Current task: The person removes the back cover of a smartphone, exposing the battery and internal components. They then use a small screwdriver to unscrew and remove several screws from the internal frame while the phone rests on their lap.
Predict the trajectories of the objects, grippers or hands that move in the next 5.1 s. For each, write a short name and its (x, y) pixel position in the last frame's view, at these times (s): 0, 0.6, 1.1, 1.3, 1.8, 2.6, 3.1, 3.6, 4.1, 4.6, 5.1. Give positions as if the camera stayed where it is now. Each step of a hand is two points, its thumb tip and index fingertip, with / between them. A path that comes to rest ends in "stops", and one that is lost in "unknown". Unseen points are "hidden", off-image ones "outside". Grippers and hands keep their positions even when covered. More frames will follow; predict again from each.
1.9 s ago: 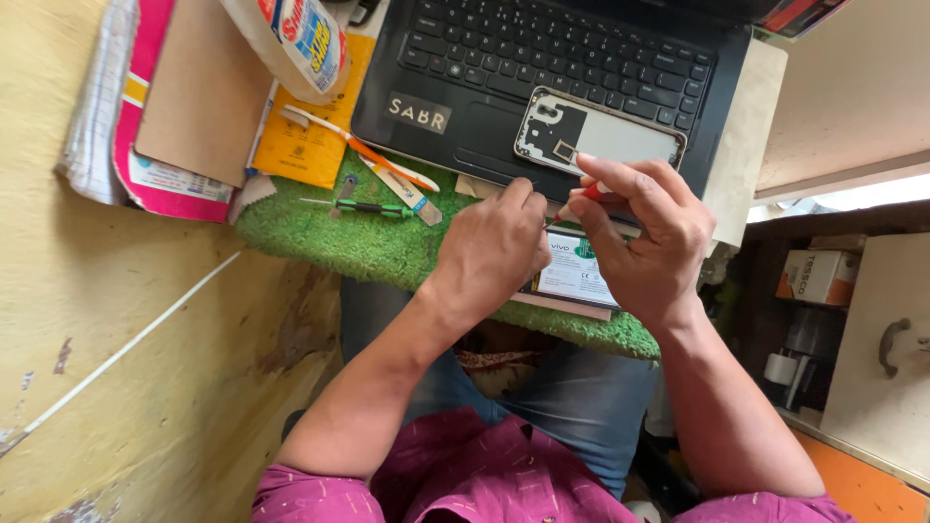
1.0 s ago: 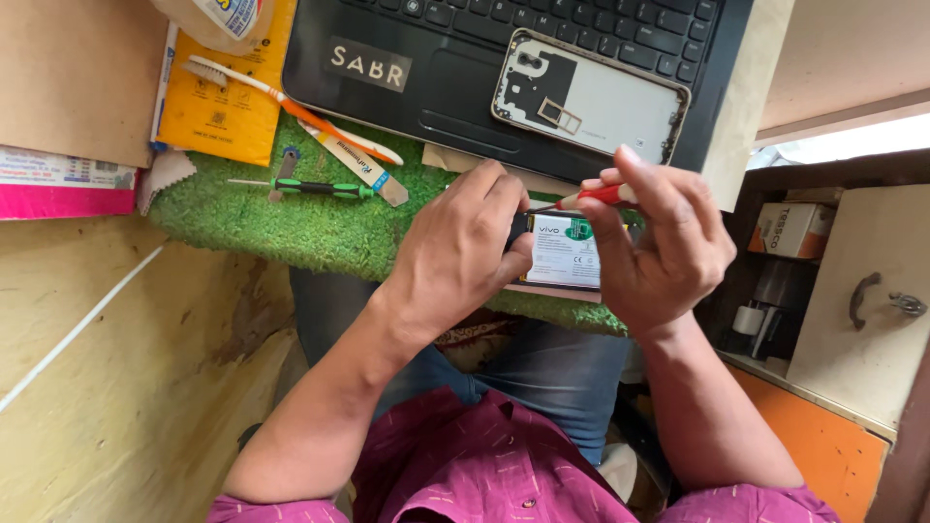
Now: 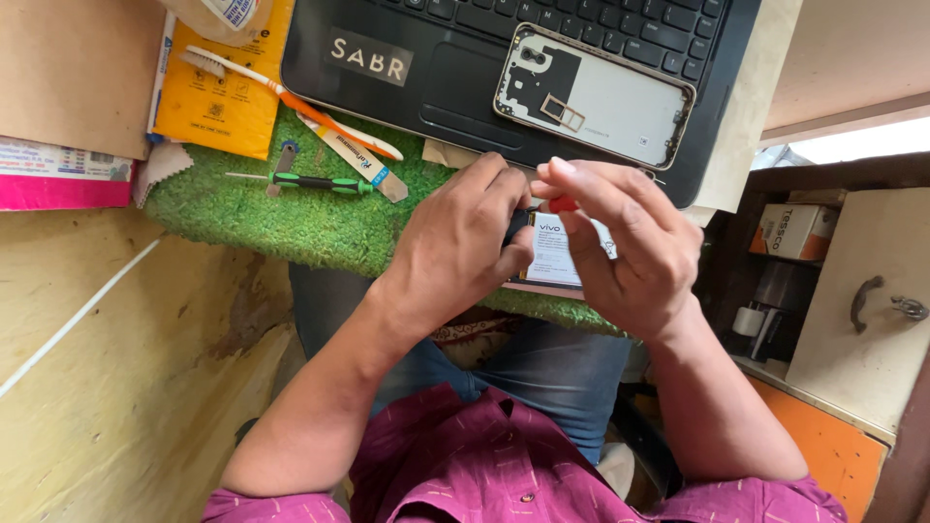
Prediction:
red and white screwdriver: (559, 205) (553, 200) (556, 207) (565, 198) (571, 197) (673, 206) (618, 215) (554, 230) (553, 223) (526, 237) (509, 246)
left hand: (525, 235)/(515, 204) (520, 224)/(517, 195) (528, 225)/(517, 194) (526, 213)/(518, 194) (525, 214)/(512, 195) (517, 104)/(510, 92) (534, 167)/(526, 156) (492, 301)/(497, 196) (496, 300)/(496, 201) (496, 297)/(496, 201) (497, 292)/(496, 193)
right hand: (565, 207)/(565, 167) (542, 220)/(559, 162) (537, 210)/(556, 166) (556, 200)/(577, 149) (569, 200)/(587, 159) (666, 208)/(712, 162) (609, 219)/(642, 173) (548, 235)/(574, 189) (548, 223)/(574, 178) (511, 233)/(527, 197) (494, 242)/(497, 214)

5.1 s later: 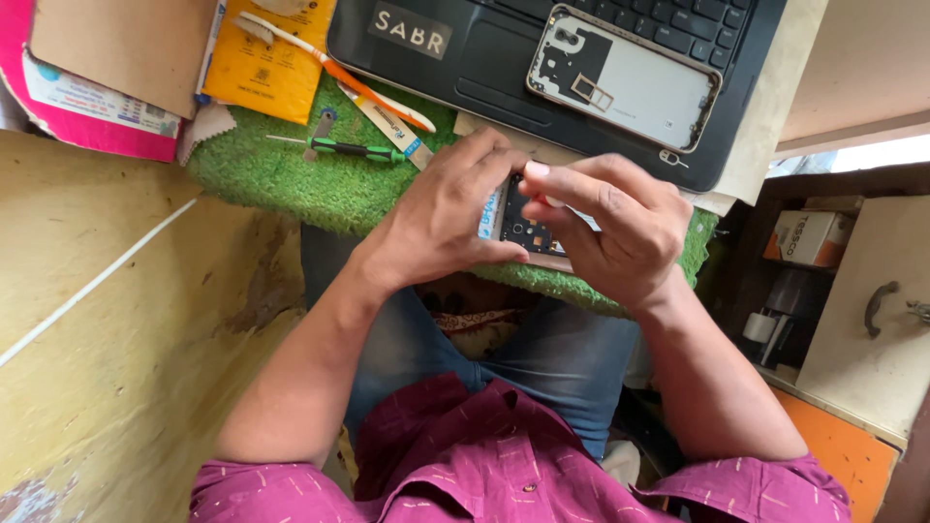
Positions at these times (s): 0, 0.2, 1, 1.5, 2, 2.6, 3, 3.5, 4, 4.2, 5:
red and white screwdriver: (539, 196) (542, 202) (572, 182) (579, 186) (577, 194) (562, 206) (562, 208) (578, 197) (640, 167) (654, 186) (620, 148)
left hand: (519, 256)/(524, 159) (522, 256)/(533, 168) (533, 256)/(548, 169) (541, 248)/(547, 177) (536, 202)/(533, 197) (535, 203)/(536, 188) (539, 209)/(533, 198) (538, 225)/(533, 194) (541, 136)/(523, 122) (548, 76)/(536, 70) (528, 260)/(535, 157)
right hand: (524, 196)/(531, 163) (554, 201)/(535, 174) (546, 184)/(575, 140) (556, 186)/(575, 138) (562, 200)/(580, 157) (571, 211)/(560, 182) (578, 201)/(567, 173) (582, 195)/(595, 158) (660, 161)/(687, 116) (670, 183)/(696, 137) (624, 148)/(654, 101)

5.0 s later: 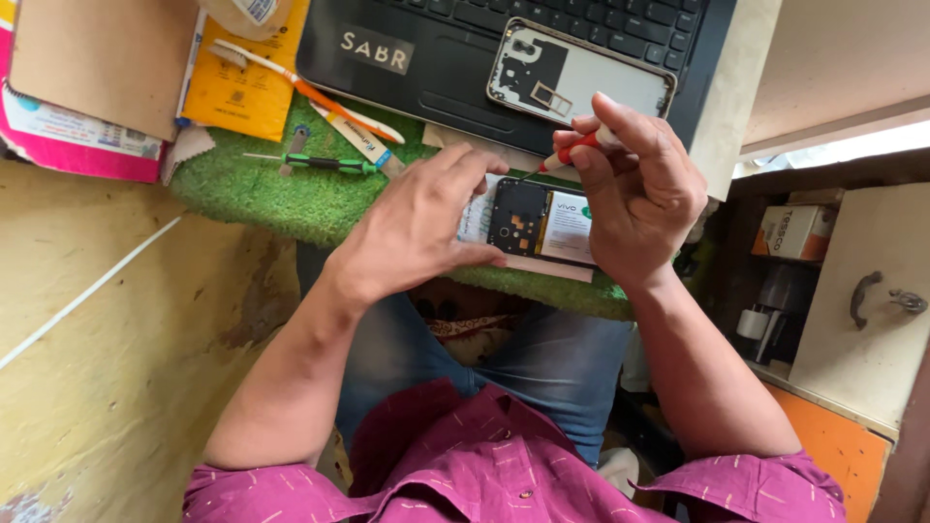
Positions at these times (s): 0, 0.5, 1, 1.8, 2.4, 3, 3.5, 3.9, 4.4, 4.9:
red and white screwdriver: (575, 148) (571, 148) (556, 147) (538, 157) (532, 159) (540, 154) (541, 150) (538, 160) (542, 167) (530, 180)
left hand: (502, 259)/(500, 160) (495, 260)/(499, 170) (497, 256)/(501, 169) (497, 260)/(500, 171) (498, 258)/(500, 176) (499, 258)/(501, 171) (497, 259)/(502, 173) (497, 259)/(501, 171) (506, 195)/(501, 175) (513, 208)/(504, 168)
right hand: (581, 148)/(602, 103) (578, 143)/(597, 98) (534, 146)/(549, 106) (541, 151)/(524, 113) (517, 165)/(521, 113) (516, 153)/(530, 105) (516, 152)/(530, 98) (515, 169)/(528, 120) (517, 170)/(529, 120) (518, 188)/(526, 153)

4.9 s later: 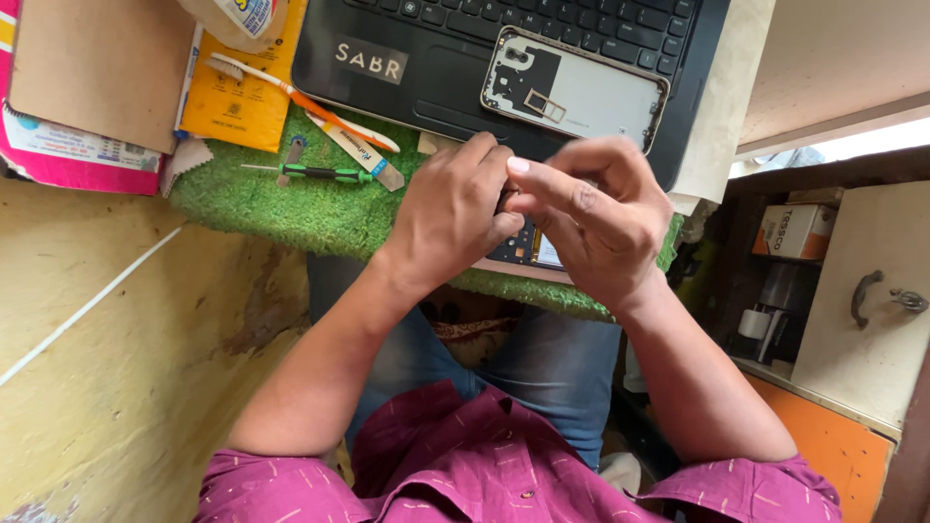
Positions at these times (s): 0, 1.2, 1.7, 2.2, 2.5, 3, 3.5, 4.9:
red and white screwdriver: (525, 189) (537, 175) (598, 148) (633, 173) (640, 180) (567, 191) (553, 168) (524, 170)
left hand: (510, 214)/(501, 175) (508, 190)/(499, 182) (511, 196)/(497, 184) (498, 98)/(485, 91) (493, 89)/(494, 75) (518, 239)/(504, 168) (502, 275)/(490, 186) (503, 274)/(493, 190)
right hand: (513, 196)/(519, 163) (539, 176)/(542, 135) (612, 149)/(635, 111) (650, 178)/(675, 136) (652, 183)/(680, 145) (571, 191)/(587, 151) (555, 171)/(569, 123) (530, 164)/(516, 122)

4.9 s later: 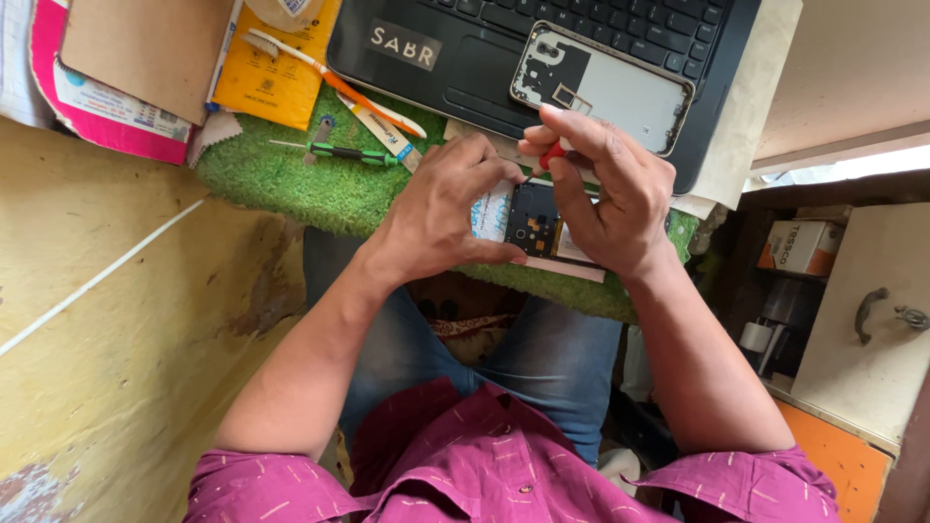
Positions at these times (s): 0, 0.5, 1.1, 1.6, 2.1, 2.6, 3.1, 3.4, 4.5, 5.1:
red and white screwdriver: (552, 155) (544, 161) (548, 163) (556, 153) (552, 157) (543, 171) (551, 164) (548, 161) (620, 143) (645, 173)
left hand: (519, 262)/(515, 178) (522, 261)/(513, 178) (517, 260)/(516, 180) (521, 259)/(516, 179) (523, 193)/(516, 176) (526, 190)/(511, 176) (521, 203)/(513, 178) (524, 202)/(512, 178) (519, 180)/(509, 173) (525, 88)/(519, 85)
right hand: (557, 151)/(550, 107) (552, 161)/(537, 113) (528, 181)/(541, 126) (533, 164)/(550, 107) (526, 167)/(544, 115) (523, 174)/(537, 131) (528, 169)/(545, 119) (543, 184)/(549, 122) (618, 144)/(650, 104) (645, 176)/(680, 134)

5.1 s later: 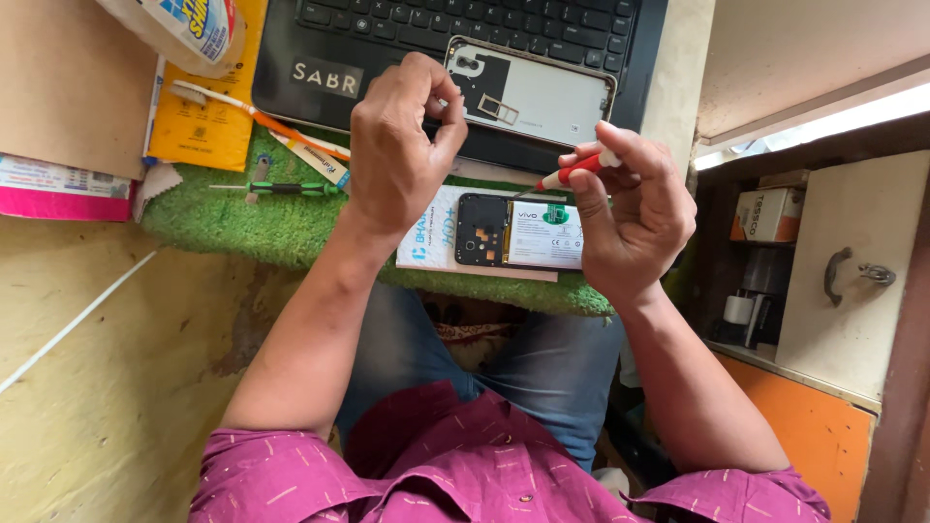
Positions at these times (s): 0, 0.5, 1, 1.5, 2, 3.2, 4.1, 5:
red and white screwdriver: (575, 170) (566, 192) (541, 222) (528, 230) (493, 256) (481, 263) (487, 261) (490, 264)
left hand: (454, 101)/(446, 100) (482, 152)/(457, 136) (477, 287)/(487, 188) (486, 283)/(492, 191) (486, 278)/(492, 192) (483, 275)/(492, 191) (478, 272)/(476, 251) (481, 262)/(473, 249)
right hand: (577, 172)/(601, 129) (568, 190)/(587, 140) (536, 224)/(550, 183) (520, 228)/(531, 191) (491, 257)/(484, 232) (492, 257)/(466, 238) (497, 255)/(467, 235) (494, 272)/(477, 242)

